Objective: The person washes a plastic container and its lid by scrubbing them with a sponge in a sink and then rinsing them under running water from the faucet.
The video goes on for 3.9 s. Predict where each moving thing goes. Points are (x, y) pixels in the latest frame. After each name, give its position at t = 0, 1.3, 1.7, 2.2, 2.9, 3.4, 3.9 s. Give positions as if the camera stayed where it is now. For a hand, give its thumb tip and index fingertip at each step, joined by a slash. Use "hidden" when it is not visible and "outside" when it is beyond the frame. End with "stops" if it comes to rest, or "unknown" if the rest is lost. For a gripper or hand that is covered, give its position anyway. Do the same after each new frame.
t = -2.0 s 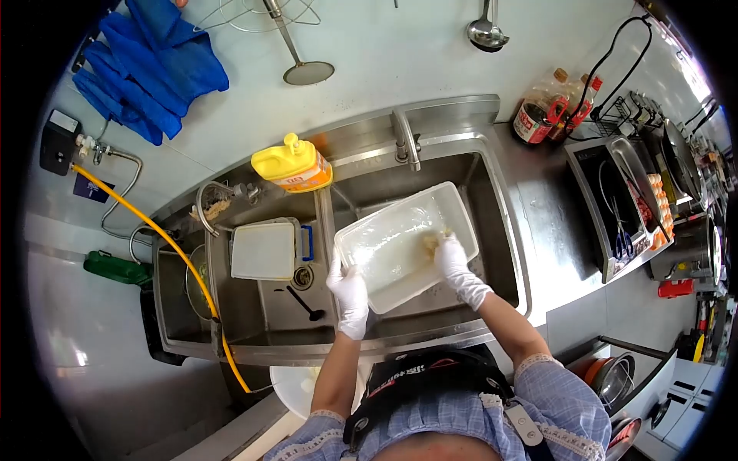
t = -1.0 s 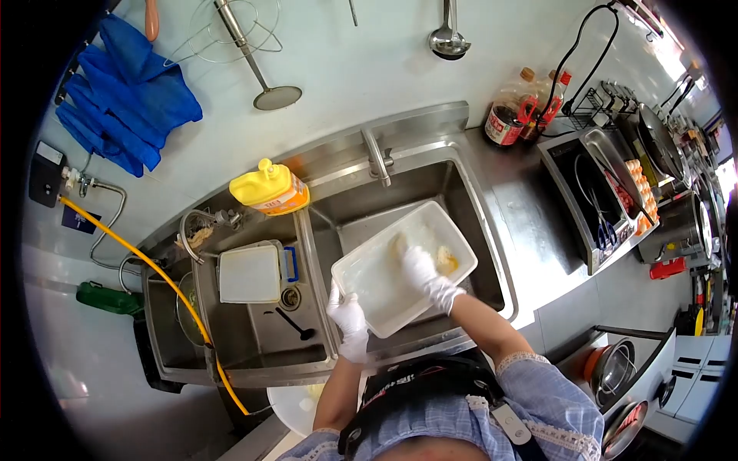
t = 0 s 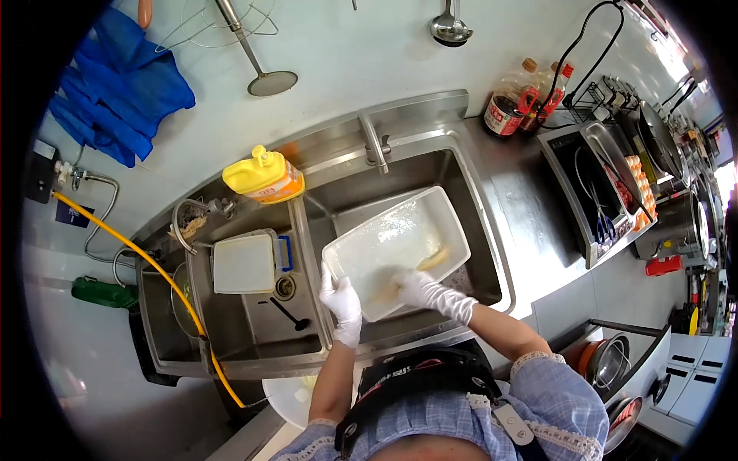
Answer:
white rectangular plastic container: (395, 251) (418, 252) (412, 248) (400, 259) (391, 258) (411, 257) (404, 270)
yellowish sponge: (391, 288) (373, 265) (367, 256) (393, 233) (427, 192) (353, 266) (408, 234)
left hand: (345, 278)/(325, 256) (347, 259)/(362, 279) (337, 254)/(353, 277) (330, 254)/(345, 279) (310, 270)/(326, 283) (339, 264)/(359, 264) (334, 261)/(359, 276)
right hand: (401, 287)/(400, 283) (382, 280)/(379, 265) (389, 277)/(376, 261) (405, 255)/(394, 233) (431, 199)/(418, 184) (373, 280)/(356, 261) (410, 258)/(396, 241)

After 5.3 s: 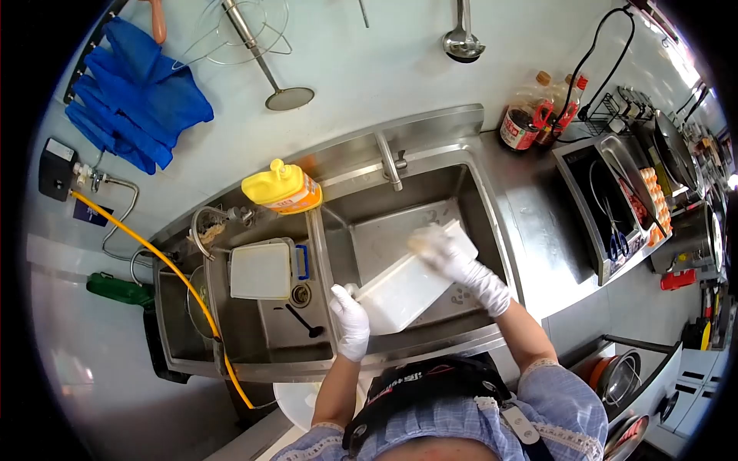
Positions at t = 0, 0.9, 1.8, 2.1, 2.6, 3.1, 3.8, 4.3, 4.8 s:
white rectangular plastic container: (413, 284) (406, 288) (413, 296) (410, 286) (403, 287) (393, 288) (389, 277) (371, 262) (372, 258)
yellowish sponge: (420, 241) (443, 230) (444, 239) (427, 234) (395, 251) (412, 237) (385, 224) (419, 243) (443, 222)
left hand: (332, 283)/(351, 299) (310, 285)/(335, 297) (372, 286)/(371, 301) (356, 280)/(360, 302) (359, 271)/(368, 276) (328, 281)/(353, 265) (324, 276)/(345, 256) (306, 272)/(325, 250) (318, 266)/(331, 258)
right hand: (422, 258)/(409, 247) (444, 240)/(434, 231) (438, 257)/(428, 248) (426, 252)/(416, 239) (401, 263)/(395, 246) (411, 260)/(408, 241) (390, 251)/(380, 234) (420, 267)/(411, 245) (449, 225)/(438, 213)

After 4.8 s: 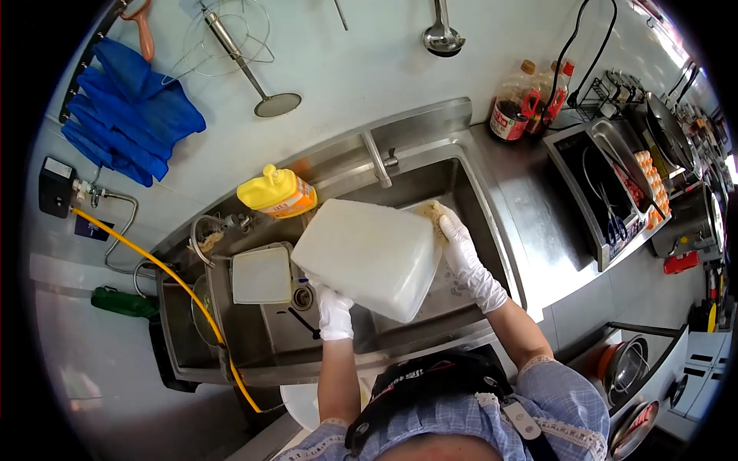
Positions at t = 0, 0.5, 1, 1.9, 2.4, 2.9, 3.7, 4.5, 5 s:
white rectangular plastic container: (368, 256) (378, 247) (367, 248) (395, 262) (413, 259) (404, 270) (420, 277) (406, 274) (393, 293)
yellowish sponge: (434, 216) (416, 275) (423, 270) (397, 239) (418, 219) (419, 238) (408, 251) (443, 216) (391, 278)
left hand: (315, 267)/(328, 259) (327, 266)/(340, 256) (313, 266)/(327, 253) (395, 267)/(393, 260) (414, 263)/(411, 257) (415, 271)/(412, 262) (344, 258)/(367, 277) (322, 261)/(342, 280) (347, 263)/(368, 277)
right hand: (440, 218)/(428, 207) (422, 297)/(415, 277) (428, 284)/(420, 264) (403, 260)/(392, 234) (417, 227)/(414, 200) (433, 250)/(413, 240) (417, 259)/(406, 239) (444, 221)/(434, 204) (386, 280)/(374, 249)

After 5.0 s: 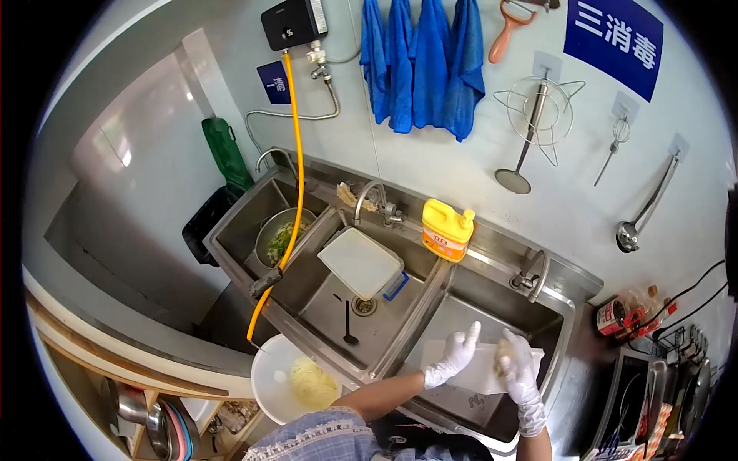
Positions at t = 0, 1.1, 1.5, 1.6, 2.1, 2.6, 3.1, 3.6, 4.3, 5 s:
white rectangular plastic container: (480, 368) (491, 372) (482, 375) (467, 371) (468, 367) (462, 366) (471, 374) stops
white rectangular plastic lid: (360, 263) (360, 263) (360, 263) (360, 263) (360, 263) (359, 264) (372, 283) (473, 349) (483, 348) (481, 365)
yellowish sponge: (503, 358) (485, 352) (485, 355) (508, 359) (481, 383) (465, 398) (475, 351) (471, 297) (520, 316) (503, 312)
left hand: (474, 325)/(472, 344) (450, 312)/(455, 342) (443, 312)/(443, 338) (427, 309)/(428, 334) (361, 294)/(364, 298) (355, 281)/(357, 286) (353, 298)/(358, 294) (441, 371)/(450, 355) (451, 380)/(465, 358) (441, 385)/(455, 365)
right hand: (501, 357)/(509, 333) (490, 364)/(496, 349) (487, 367)/(495, 346) (502, 369)/(506, 351) (480, 383)/(484, 379) (461, 397)/(463, 398) (470, 351)/(476, 348) (458, 315)/(469, 294) (512, 322)/(524, 306) (496, 330)/(507, 308)

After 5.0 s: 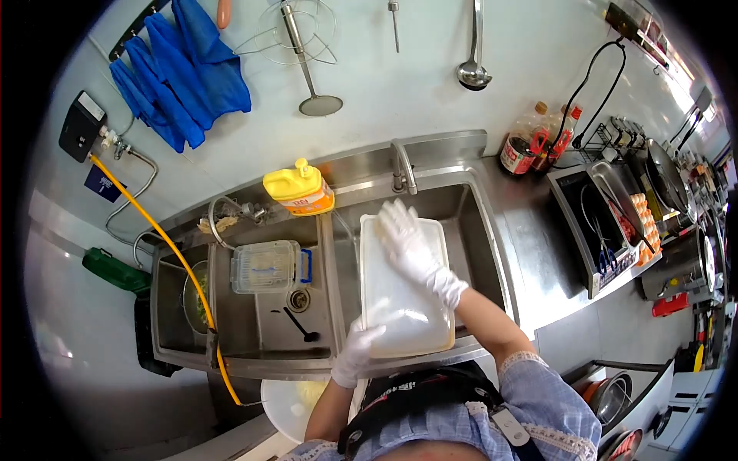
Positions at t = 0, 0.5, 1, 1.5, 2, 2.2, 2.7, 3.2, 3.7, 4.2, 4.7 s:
white rectangular plastic lid: (405, 285) (370, 263) (357, 246) (360, 248) (374, 244) (364, 265) (406, 291) (416, 286) (419, 287) (413, 289) (405, 284)
yellowish sponge: (384, 225) (410, 281) (403, 297) (422, 260) (415, 296) (432, 272) (447, 247) (404, 252) (414, 229) (387, 255) (431, 234)
left hand: (383, 328)/(384, 301) (363, 311)/(359, 285) (354, 296)/(346, 274) (361, 299)/(353, 275) (382, 298)/(377, 282) (369, 297)/(361, 286) (376, 270)/(367, 252) (387, 268)/(383, 271) (384, 274)/(382, 278) (380, 274)/(378, 275) (368, 278)/(368, 280)
right hand: (392, 245)/(385, 218) (414, 286)/(414, 262) (412, 306)/(405, 286) (415, 268)/(415, 258) (412, 289)/(411, 286) (424, 273)/(425, 271) (444, 250)/(445, 245) (408, 263)/(403, 250) (414, 251)/(406, 232) (401, 263)/(391, 253) (428, 238)/(425, 229)

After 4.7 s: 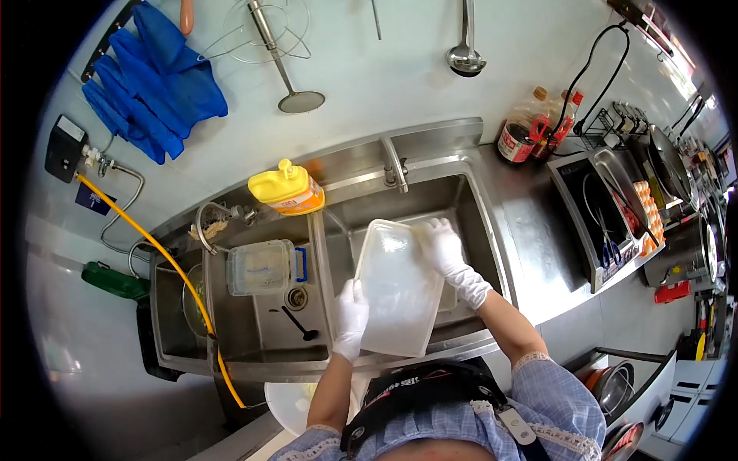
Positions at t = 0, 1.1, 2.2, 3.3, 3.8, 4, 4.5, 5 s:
white rectangular plastic lid: (399, 288) (396, 287) (401, 279) (426, 272) (421, 269) (422, 271) (399, 270) (384, 275)
yellowish sponge: (426, 233) (399, 232) (404, 223) (378, 252) (406, 240) (374, 252) (397, 241) (376, 276)
left hand: (360, 282)/(361, 284) (358, 266)/(361, 262) (362, 270)/(360, 269) (376, 273)/(377, 264) (376, 275)/(378, 268) (370, 272)/(373, 268) (354, 276)/(356, 276) (359, 281)/(360, 278)
right hand: (422, 237)/(418, 228) (403, 243)/(397, 227) (402, 231)/(405, 224) (388, 276)/(376, 260) (403, 260)/(399, 238) (391, 267)/(381, 246) (402, 256)/(396, 235) (398, 283)/(383, 264)

